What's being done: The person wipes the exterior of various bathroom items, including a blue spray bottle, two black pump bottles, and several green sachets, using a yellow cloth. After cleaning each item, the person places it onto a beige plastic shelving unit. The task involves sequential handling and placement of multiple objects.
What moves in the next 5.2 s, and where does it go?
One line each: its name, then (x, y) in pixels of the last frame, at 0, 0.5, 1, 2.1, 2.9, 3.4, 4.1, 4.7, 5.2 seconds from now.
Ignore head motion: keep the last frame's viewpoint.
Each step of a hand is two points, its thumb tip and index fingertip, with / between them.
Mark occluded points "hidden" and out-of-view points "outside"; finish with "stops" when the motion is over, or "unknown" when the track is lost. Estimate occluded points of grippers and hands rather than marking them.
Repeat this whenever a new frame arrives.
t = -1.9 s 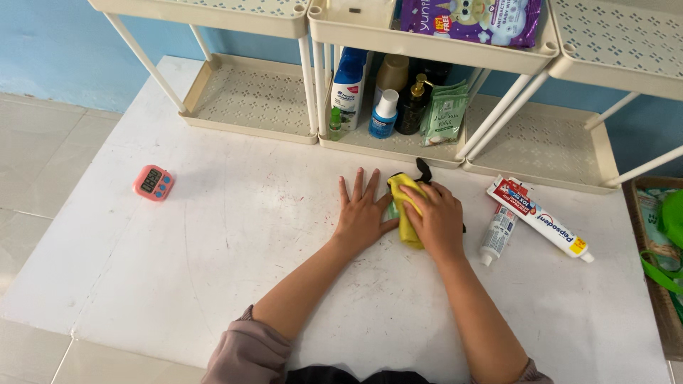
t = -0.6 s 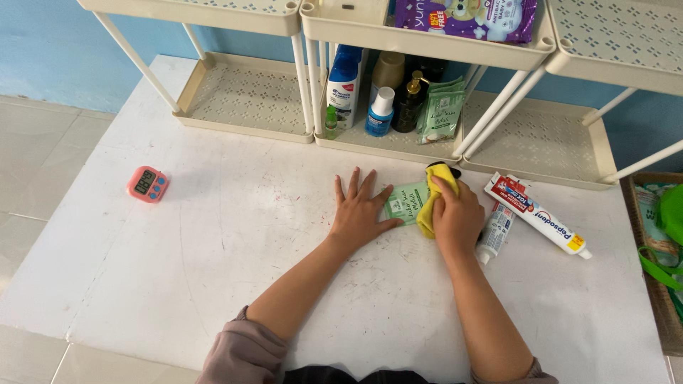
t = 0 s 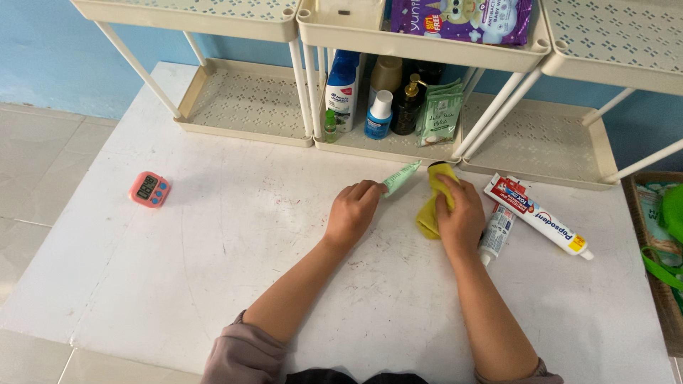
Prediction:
yellow cloth with black trim: (438, 198) (405, 219) (404, 218) (448, 220) stops
green sachet: (400, 178) (412, 186) (404, 181) (401, 188) (421, 130) (437, 124) stops
left hand: (377, 195)/(381, 190) (387, 220)/(389, 214) (387, 219)/(388, 214) (386, 207)/(384, 197) (410, 159)/(405, 150) (423, 147)/(411, 141) (431, 146)/(416, 144) (430, 146)/(417, 147) (412, 140)/(404, 135)
right hand: (439, 194)/(441, 175) (396, 213)/(391, 197) (402, 207)/(398, 194) (414, 197)/(412, 192) (426, 191)/(431, 201) (424, 191)/(427, 201) (426, 189)/(430, 200) stops

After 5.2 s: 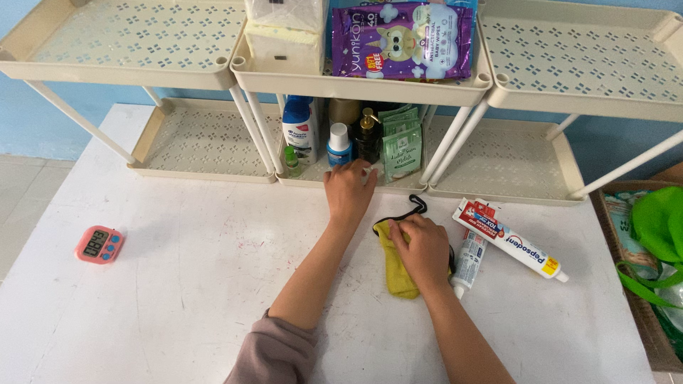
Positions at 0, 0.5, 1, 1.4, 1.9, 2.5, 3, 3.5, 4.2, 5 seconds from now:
yellow cloth with black trim: (399, 260) (399, 260) (399, 260) (399, 260) (399, 260) (399, 260) (418, 252) (357, 269) (404, 258) (417, 244)
Pepsodent toothpaste tube with yellow band: (510, 240) (510, 240) (510, 240) (512, 244) (457, 225) (383, 243) (364, 227) (388, 232) (364, 221) (352, 239)
left hand: (374, 174)/(366, 168) (346, 165)/(326, 137) (351, 169)/(327, 140) (374, 230)/(373, 217) (396, 254)/(391, 224) (350, 244)/(355, 238) (329, 231)/(330, 224) (363, 263)/(355, 236) (331, 223)/(322, 216) (324, 268)/(325, 237)
right hand: (390, 225)/(396, 232) (389, 225)/(396, 237) (389, 224)/(398, 222) (458, 227)/(474, 204) (417, 239)/(429, 201) (361, 268)/(349, 239) (424, 239)/(431, 213) (358, 256)/(342, 233) (405, 233)/(403, 222) (427, 228)/(424, 212)

